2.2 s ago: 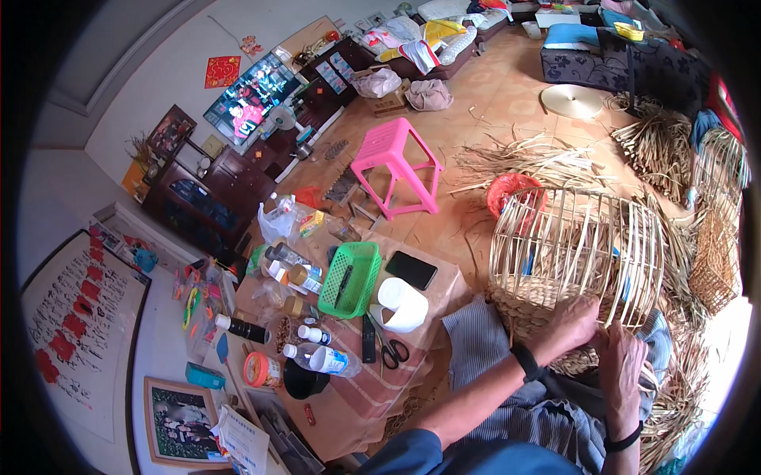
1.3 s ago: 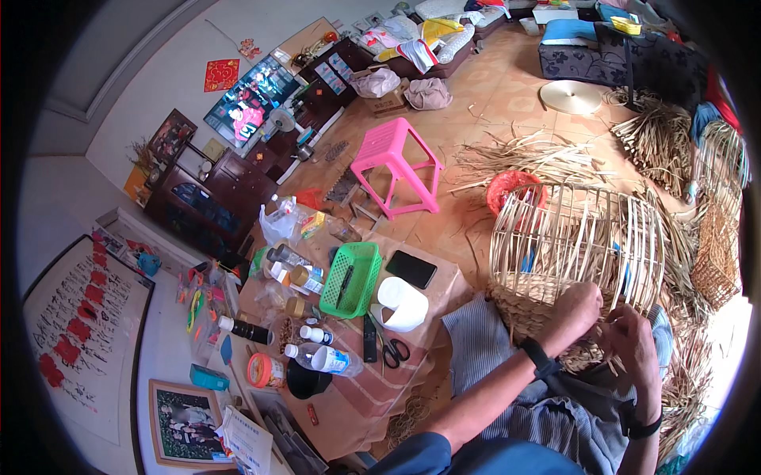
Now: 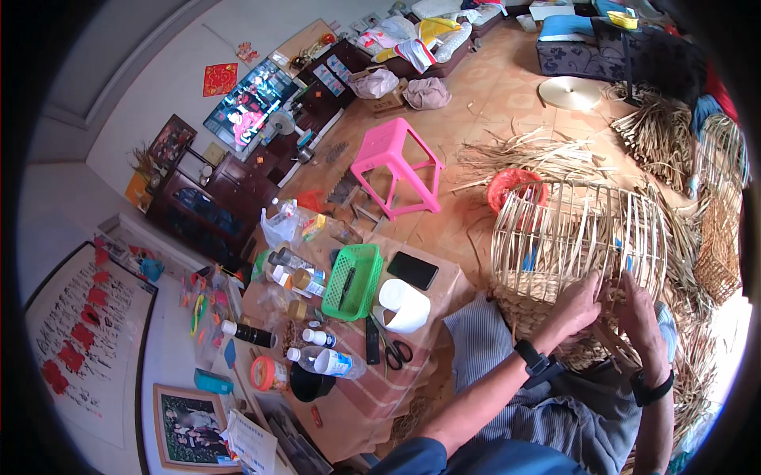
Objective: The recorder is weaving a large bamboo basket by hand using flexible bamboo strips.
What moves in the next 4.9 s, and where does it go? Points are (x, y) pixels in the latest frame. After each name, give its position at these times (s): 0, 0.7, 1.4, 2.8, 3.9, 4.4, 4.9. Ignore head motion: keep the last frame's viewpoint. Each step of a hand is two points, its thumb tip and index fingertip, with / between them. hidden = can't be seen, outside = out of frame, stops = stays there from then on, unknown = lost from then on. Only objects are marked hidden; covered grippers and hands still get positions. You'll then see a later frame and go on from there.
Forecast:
bunch of weaving strips: (611, 323) (613, 315) (612, 321) (612, 301) (602, 327) (601, 329) (607, 342)
left hand: (594, 304)/(596, 274) (609, 300)/(602, 285) (609, 298)/(606, 286) (601, 292)/(601, 288) stops
right hand: (616, 301)/(618, 281) (625, 293)/(628, 281) (621, 309)/(628, 304) (633, 249)/(633, 263) (650, 292)/(649, 284) (604, 336)/(614, 331) (581, 432)/(583, 423)

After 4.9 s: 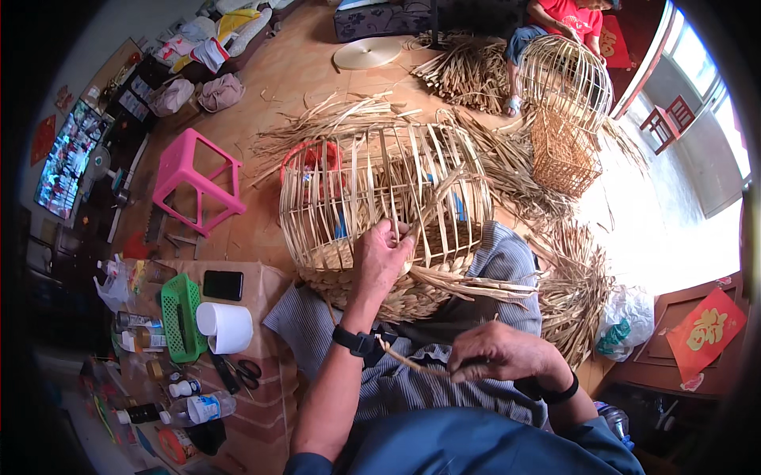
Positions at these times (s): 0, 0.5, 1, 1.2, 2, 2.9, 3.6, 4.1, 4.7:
bunch of weaving strips: (446, 280) (444, 264) (442, 274) (443, 275) (445, 273) (437, 274) (444, 299) (410, 317) (410, 315)
left hand: (413, 237)/(407, 231) (420, 244)/(416, 240) (436, 267)/(431, 247) (432, 268)/(431, 245) (436, 261)/(434, 251) (432, 249)/(418, 241) (437, 246)/(418, 261) (393, 261)/(377, 269) (342, 242)/(369, 257)
right hand: (456, 386)/(454, 374) (433, 262)/(435, 233) (437, 275)/(449, 256) (440, 275)/(447, 255) (439, 275)/(450, 262) (434, 278)/(444, 271) (433, 276)/(437, 298) (407, 305)/(419, 307) (448, 303)/(450, 300)

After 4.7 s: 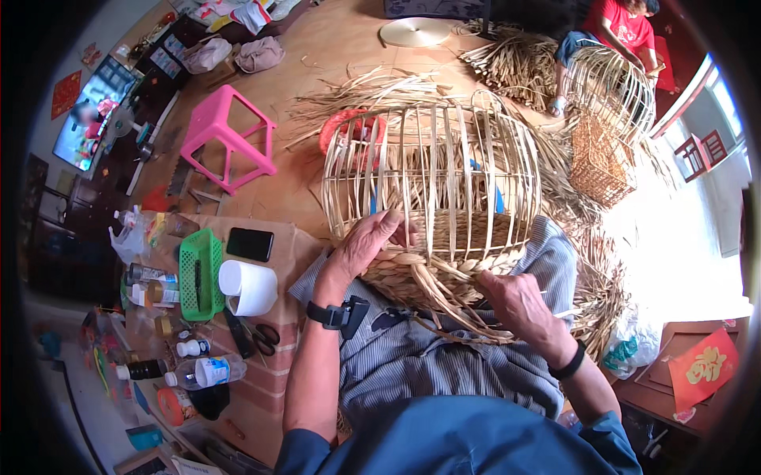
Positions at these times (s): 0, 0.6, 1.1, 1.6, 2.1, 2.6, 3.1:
large half-woven basket: (430, 202) (444, 204) (449, 194) (448, 192) (449, 192) (436, 202) (428, 200)
bunch of weaving strips: (449, 297) (453, 303) (439, 314) (428, 316) (427, 315) (454, 310) (455, 303)
left hand: (394, 212)/(414, 232) (399, 262)/(403, 253) (399, 249)/(388, 233) (387, 237)/(377, 231) (387, 238)/(381, 228) (419, 263)/(414, 250) (429, 258)/(423, 246)
right hand: (487, 289)/(489, 287) (549, 278)/(546, 288) (589, 326)/(588, 327) (550, 340)/(553, 331) (530, 330)/(532, 333) (538, 323)/(536, 323) (594, 255)/(590, 247)

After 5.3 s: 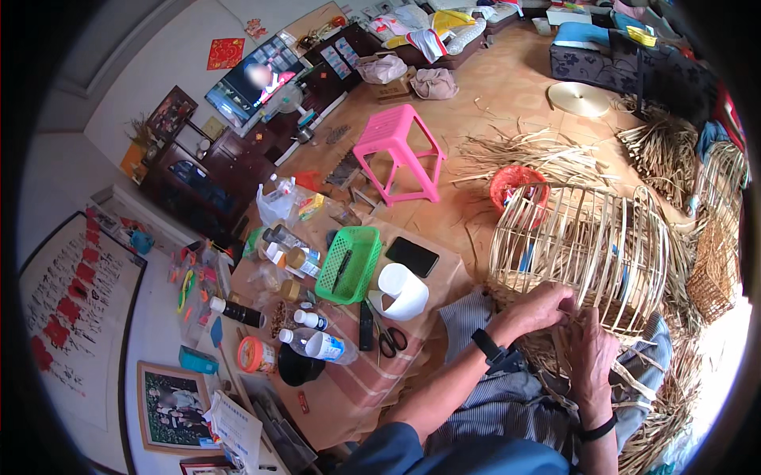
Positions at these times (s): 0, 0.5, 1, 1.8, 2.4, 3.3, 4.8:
bunch of weaving strips: (564, 347) (562, 349) (560, 360) (557, 351) (558, 345) (580, 356) (607, 297)
single flexible bamboo strip: (628, 378) (632, 375) (634, 368) (620, 364) (620, 361) (623, 364) hidden
left hand: (562, 317)/(569, 306) (562, 321)/(563, 309) (558, 323)/(566, 314) (563, 319)/(562, 316) (564, 308)/(562, 303) (551, 338)/(575, 316) (584, 311)/(580, 311)
right hand: (568, 327)/(585, 323) (570, 340)/(581, 330) (588, 350)/(597, 329) (544, 370)/(563, 354) (554, 363)/(566, 354) (588, 367)/(574, 379) (609, 280)/(606, 292)

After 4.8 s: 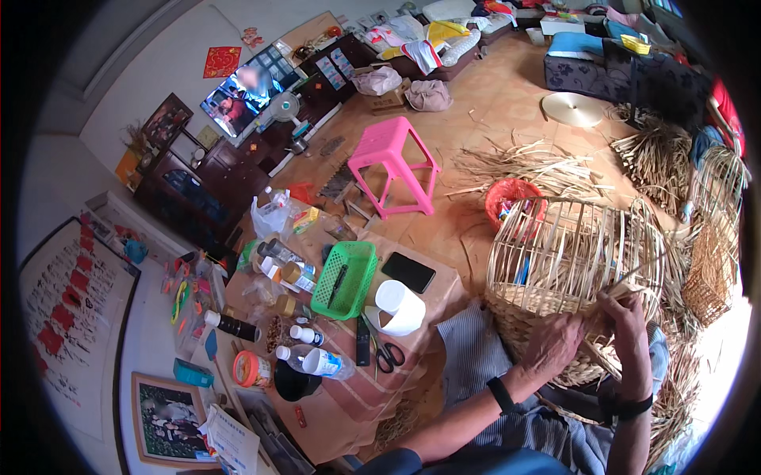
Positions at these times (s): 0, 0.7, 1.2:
right hand: (605, 293)/(603, 304) (596, 307)/(596, 302) (599, 318)/(609, 299)

